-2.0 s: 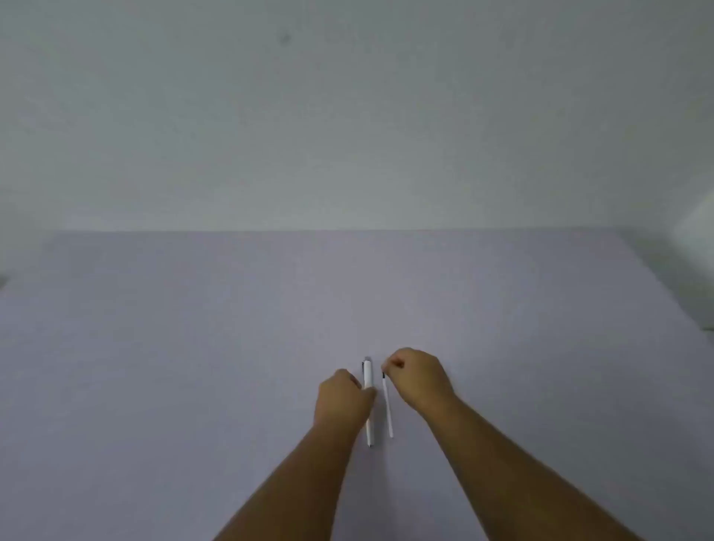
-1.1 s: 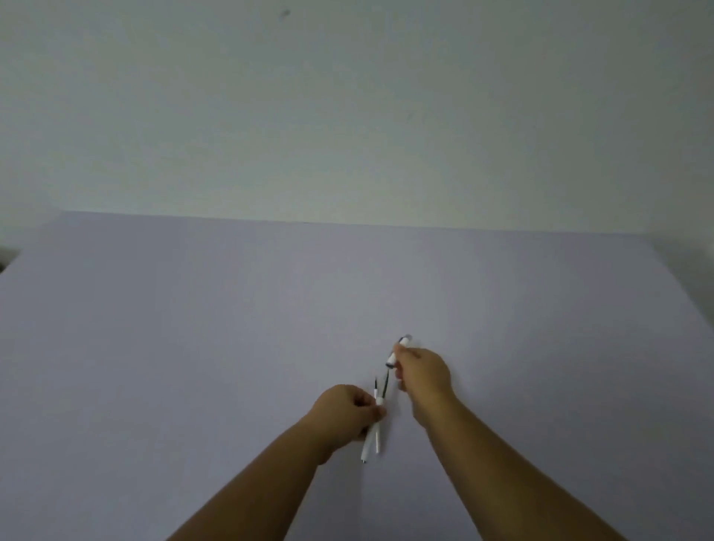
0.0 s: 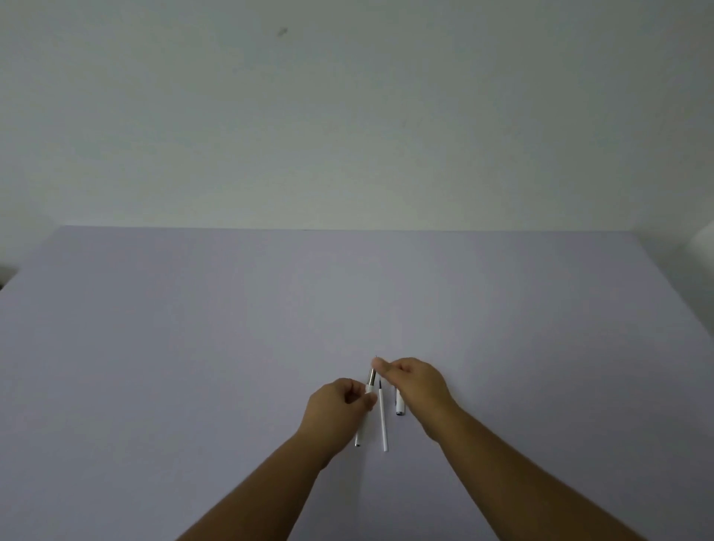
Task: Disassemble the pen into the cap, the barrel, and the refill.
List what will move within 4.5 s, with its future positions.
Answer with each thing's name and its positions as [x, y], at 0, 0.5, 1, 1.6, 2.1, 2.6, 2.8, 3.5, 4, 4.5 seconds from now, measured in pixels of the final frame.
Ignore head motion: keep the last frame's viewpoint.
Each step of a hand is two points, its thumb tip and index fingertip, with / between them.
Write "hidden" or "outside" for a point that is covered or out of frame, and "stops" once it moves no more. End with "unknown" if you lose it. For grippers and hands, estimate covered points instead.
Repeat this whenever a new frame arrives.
white pen barrel: [364, 415] [367, 416] [371, 414] [372, 416] [372, 415] [371, 415] [373, 415] [378, 412] [379, 416] [368, 423]
silver pen tip section: [373, 375] [381, 368] [387, 366] [389, 368] [392, 367] [390, 366] [389, 366] [397, 361] [408, 338] [417, 405]
translucent refill: hidden hidden hidden hidden hidden hidden hidden hidden [397, 376] [379, 381]
left hand: [369, 389]/[368, 397] [375, 385]/[383, 396] [380, 384]/[383, 401] [381, 387]/[385, 405] [383, 387]/[386, 403] [381, 387]/[384, 403] [382, 386]/[386, 403] [386, 387]/[393, 397] [387, 392]/[395, 383] [372, 398]/[377, 390]
right hand: [375, 356]/[385, 377] [374, 362]/[367, 374] [378, 369]/[377, 367] [382, 362]/[379, 364] [378, 365]/[384, 369] [383, 359]/[382, 356] [391, 365]/[382, 354] [399, 364]/[391, 338] [413, 337]/[411, 315] [420, 410]/[418, 402]

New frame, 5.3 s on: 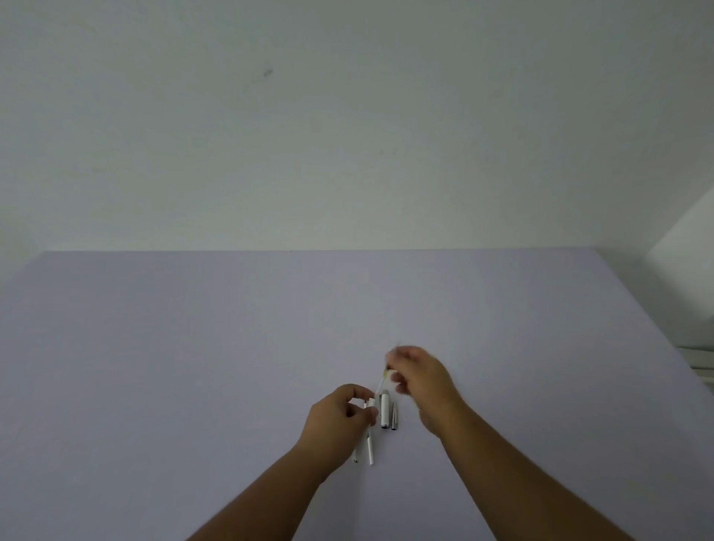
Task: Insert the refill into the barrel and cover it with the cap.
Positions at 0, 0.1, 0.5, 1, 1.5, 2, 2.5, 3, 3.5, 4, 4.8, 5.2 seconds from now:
white pen barrel: [363, 431] [359, 432] [350, 432] [337, 431] [317, 436] [328, 435] [346, 434] [335, 440] [330, 439] [336, 438] [348, 443] [348, 442]
silver pen tip section: [395, 416] [395, 416] [395, 416] [395, 416] [395, 416] [395, 416] [395, 416] [391, 417] [392, 421] [383, 372] [377, 393] [371, 402]
white refill with black tip: [369, 433] [369, 433] [369, 433] [369, 433] [351, 408] [367, 384] [367, 407] [351, 409] [347, 409] [355, 408] [366, 413] hidden
translucent refill: [383, 379] [412, 365] [410, 425] [406, 427] [400, 429] [393, 431] [393, 431] [393, 431] [393, 431] hidden hidden hidden
left hand: [373, 406]/[375, 399] [366, 409]/[371, 403] [351, 411]/[355, 399] [342, 415]/[337, 406] [327, 423]/[323, 417] [345, 422]/[343, 418] [361, 420]/[358, 417] [347, 427]/[344, 423] [344, 426]/[341, 421] [350, 425]/[346, 421] [362, 427]/[357, 423] [361, 424]/[359, 423]
right hand: [388, 355]/[385, 362] [413, 349]/[409, 362] [402, 406]/[412, 422] [378, 393]/[380, 401] [353, 390]/[355, 403] [378, 371]/[371, 381] [373, 387]/[372, 396] [399, 403]/[404, 417] [398, 405]/[399, 414] [393, 367]/[383, 374] [380, 388]/[372, 384] [365, 395]/[369, 399]

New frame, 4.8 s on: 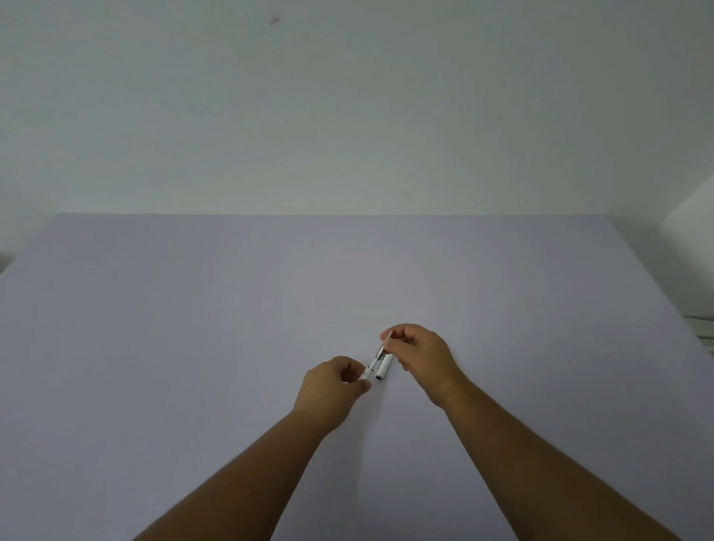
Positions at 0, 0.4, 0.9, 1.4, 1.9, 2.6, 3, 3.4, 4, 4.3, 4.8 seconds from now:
white pen barrel: [355, 393] [355, 391] [355, 387] [356, 385] [355, 385] [356, 381] [358, 381] [360, 382] [358, 379] [348, 380] [337, 385]
silver pen tip section: [384, 347] [377, 355] [377, 351] [380, 347] [376, 346] [376, 341] [378, 341] [381, 341] [378, 340] [365, 343] [350, 349]
left hand: [368, 378]/[364, 375] [368, 376]/[366, 374] [370, 372]/[367, 367] [371, 368]/[366, 363] [371, 365]/[365, 361] [371, 361]/[364, 357] [374, 360]/[367, 356] [375, 361]/[368, 359] [372, 361]/[366, 357] [362, 366]/[356, 362] [352, 373]/[346, 369]
right hand: [386, 342]/[379, 338] [372, 349]/[376, 353] [363, 345]/[376, 357] [367, 339]/[382, 354] [364, 336]/[374, 354] [363, 335]/[374, 350] [367, 334]/[369, 347] [365, 335]/[386, 355] [368, 335]/[367, 343] [376, 323]/[375, 342] [384, 351]/[392, 347]

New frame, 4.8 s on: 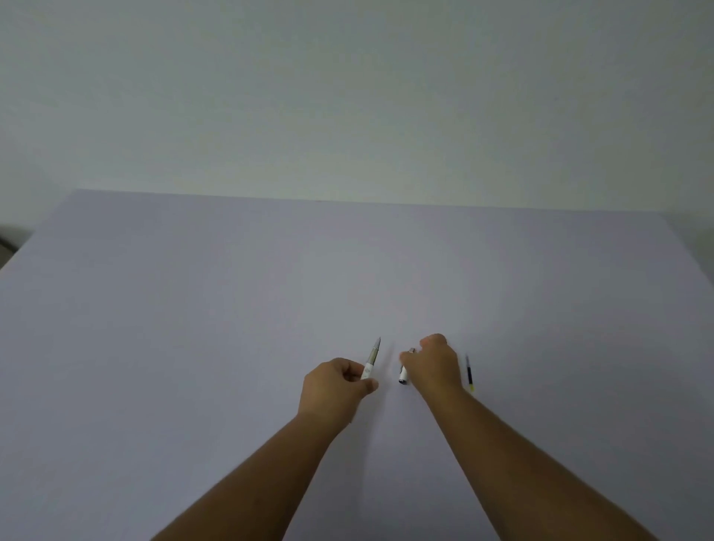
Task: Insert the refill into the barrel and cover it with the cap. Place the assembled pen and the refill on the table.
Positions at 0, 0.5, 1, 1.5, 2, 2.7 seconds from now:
white pen barrel: [358, 390] [363, 389] [373, 396] [377, 400] [387, 403] [394, 404]
white pen cap with clip: [406, 367] [394, 332] [394, 349] [394, 352] [392, 356] [396, 359]
translucent refill: [471, 385] hidden hidden hidden [453, 389] [416, 390]
left hand: [375, 379]/[368, 374] [384, 377]/[376, 375] [390, 378]/[384, 379] [393, 384]/[386, 382] [398, 384]/[390, 384] [402, 385]/[389, 379]
right hand: [408, 354]/[417, 350] [393, 320]/[390, 323] [390, 335]/[389, 342] [428, 334]/[431, 337] [459, 387]/[457, 382] [419, 382]/[416, 381]

